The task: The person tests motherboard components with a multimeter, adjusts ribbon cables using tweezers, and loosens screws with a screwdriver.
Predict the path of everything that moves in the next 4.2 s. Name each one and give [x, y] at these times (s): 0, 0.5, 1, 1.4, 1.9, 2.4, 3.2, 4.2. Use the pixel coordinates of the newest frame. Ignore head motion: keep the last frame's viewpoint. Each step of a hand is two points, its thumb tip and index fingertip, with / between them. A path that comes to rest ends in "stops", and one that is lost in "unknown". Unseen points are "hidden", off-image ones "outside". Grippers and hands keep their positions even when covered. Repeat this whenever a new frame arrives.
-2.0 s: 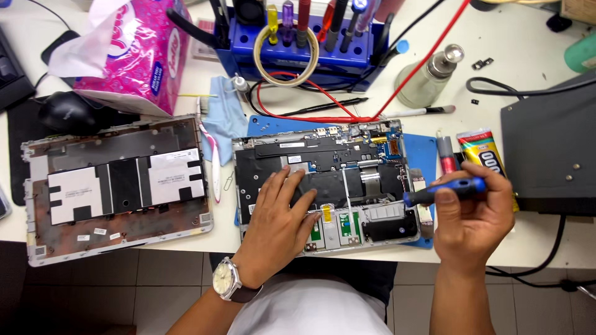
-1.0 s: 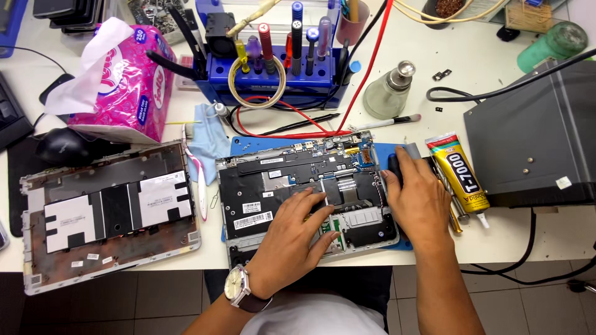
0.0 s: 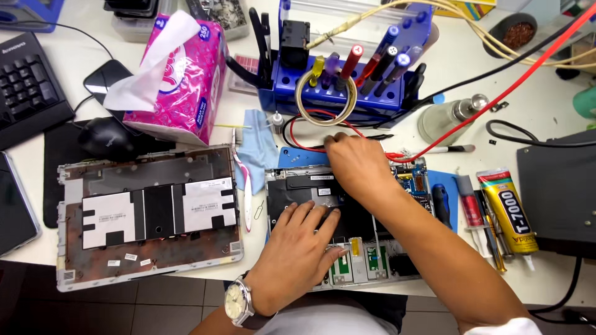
red multimeter probe: [391, 156] [397, 157] [402, 157] [381, 176] [338, 215] [388, 262] [378, 271] [377, 265]
black multimeter probe: [365, 139] [341, 132] [344, 136] [331, 147] [332, 203] [389, 208] [449, 204] [464, 242]
left hand: [346, 252]/[337, 215] [346, 237]/[341, 202] [346, 231]/[339, 201] [343, 232]/[335, 204] [349, 240]/[339, 224] [364, 232]/[363, 245] [375, 241]/[375, 230] [367, 234]/[371, 242]
right hand: [343, 153]/[336, 149] [348, 156]/[331, 143] [343, 153]/[332, 148] [333, 160]/[331, 158] [331, 206]/[322, 203] [375, 215]/[358, 199] [447, 210]/[441, 188] [447, 227]/[437, 254]

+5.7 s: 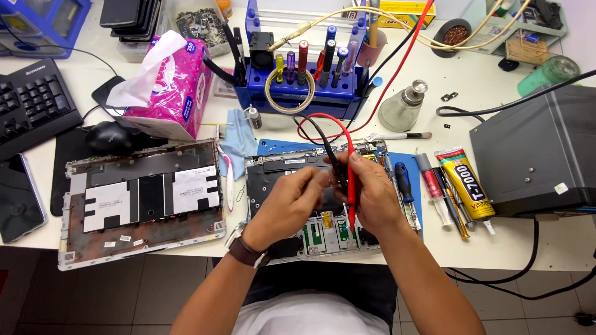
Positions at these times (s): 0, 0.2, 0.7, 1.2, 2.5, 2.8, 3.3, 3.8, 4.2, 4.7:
red multimeter probe: [352, 189] [350, 189] [395, 185] [399, 176] [398, 183] [396, 171] [388, 178] stops
black multimeter probe: [336, 167] [333, 164] [312, 151] [318, 172] [314, 167] stops
left hand: [323, 175]/[330, 194] [343, 172]/[337, 167] [319, 151]/[327, 152] [339, 174]/[336, 172] [333, 167]/[333, 170] [335, 166]/[334, 168] [334, 166]/[332, 170] [336, 165]/[334, 168] stops
right hand: [354, 154]/[327, 159] [353, 158]/[327, 155] [402, 144]/[366, 148] [376, 180]/[392, 173] [369, 176]/[372, 172] [381, 162]/[380, 170] [362, 176]/[363, 175] stops

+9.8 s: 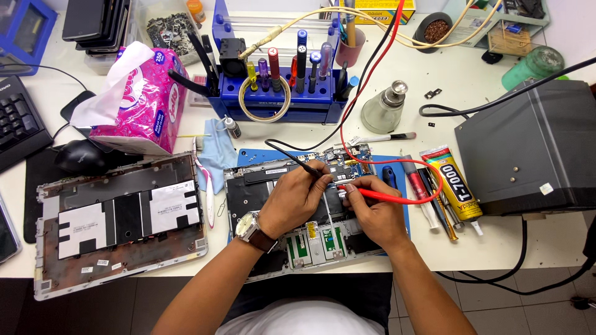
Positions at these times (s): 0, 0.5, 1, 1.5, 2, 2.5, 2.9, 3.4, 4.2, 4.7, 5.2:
red multimeter probe: [374, 195] [373, 197] [363, 203] [363, 201] [363, 200] [364, 200] [363, 202] [362, 202] [385, 184] [306, 183] [297, 167]
black multimeter probe: [308, 168] [310, 166] [308, 164] [308, 163] [307, 164] [306, 165] [305, 165] [306, 166] [307, 162] [288, 185] [292, 164]
left hand: [328, 174]/[329, 175] [329, 172]/[329, 175] [327, 171]/[328, 173] [328, 171]/[329, 173] [328, 172]/[329, 174] [327, 170]/[328, 173] [327, 173]/[329, 174] [326, 173]/[329, 175] [338, 176]/[343, 173] [288, 189]/[299, 166] [271, 149]/[282, 156]
right hand: [348, 186]/[348, 187] [346, 188]/[348, 187] [338, 193]/[335, 193] [338, 191]/[334, 192] [338, 192]/[333, 192] [337, 190]/[333, 191] [337, 191]/[332, 192] [337, 191]/[332, 192] [364, 179]/[346, 165] [334, 200]/[320, 183] [310, 178]/[310, 163]

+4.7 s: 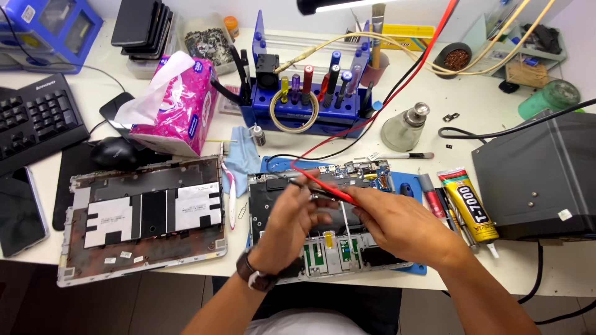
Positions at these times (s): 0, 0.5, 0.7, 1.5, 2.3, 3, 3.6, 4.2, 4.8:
blue and black screwdriver: [407, 191] [407, 191] [407, 191] [407, 191] [407, 191] [408, 188] [423, 186] [425, 194] [414, 201]
red multimeter probe: [333, 191] [323, 176] [314, 163] [331, 144] [331, 151] stops
black multimeter probe: [315, 192] [318, 172] [313, 158] [309, 147] [328, 148] stops
left hand: [315, 195]/[325, 174] [297, 157]/[307, 165] [293, 157]/[302, 155] [324, 242]/[320, 209] [369, 262]/[367, 229] [354, 196]/[355, 195] [358, 200]/[355, 199] [357, 200]/[352, 197] [373, 238]/[372, 211]
right hand: [357, 209]/[344, 192] [333, 187]/[334, 173] [337, 176]/[325, 160] [336, 159]/[323, 148] [417, 215]/[418, 204] [416, 204]/[421, 185] [424, 201]/[416, 187] [421, 210]/[426, 190] [402, 214]/[411, 196]

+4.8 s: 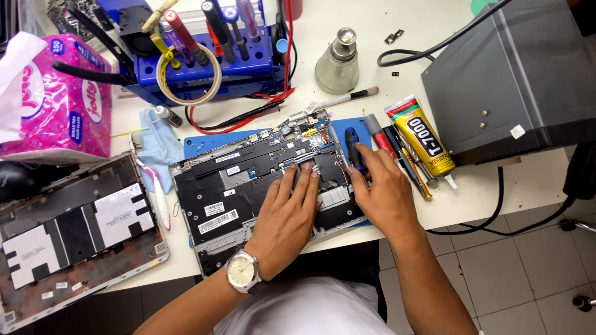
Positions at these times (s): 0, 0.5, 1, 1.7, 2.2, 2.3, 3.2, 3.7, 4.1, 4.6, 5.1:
left hand: [319, 203]/[315, 174] [324, 200]/[326, 172] [303, 206]/[307, 162] [340, 229]/[324, 213] [338, 227]/[325, 209] [339, 228]/[325, 210] [284, 212]/[294, 195] [311, 231]/[311, 215] [320, 231]/[315, 215] [319, 227]/[312, 214] [316, 223]/[310, 209]
right hand: [349, 168]/[356, 145] [351, 166]/[359, 142] [356, 163]/[363, 140] [357, 166]/[367, 138] [359, 169]/[366, 142] [359, 170]/[366, 144] [331, 228]/[329, 207] [333, 224]/[331, 210] [330, 226]/[329, 207] [328, 225]/[329, 205] [334, 221]/[332, 204]

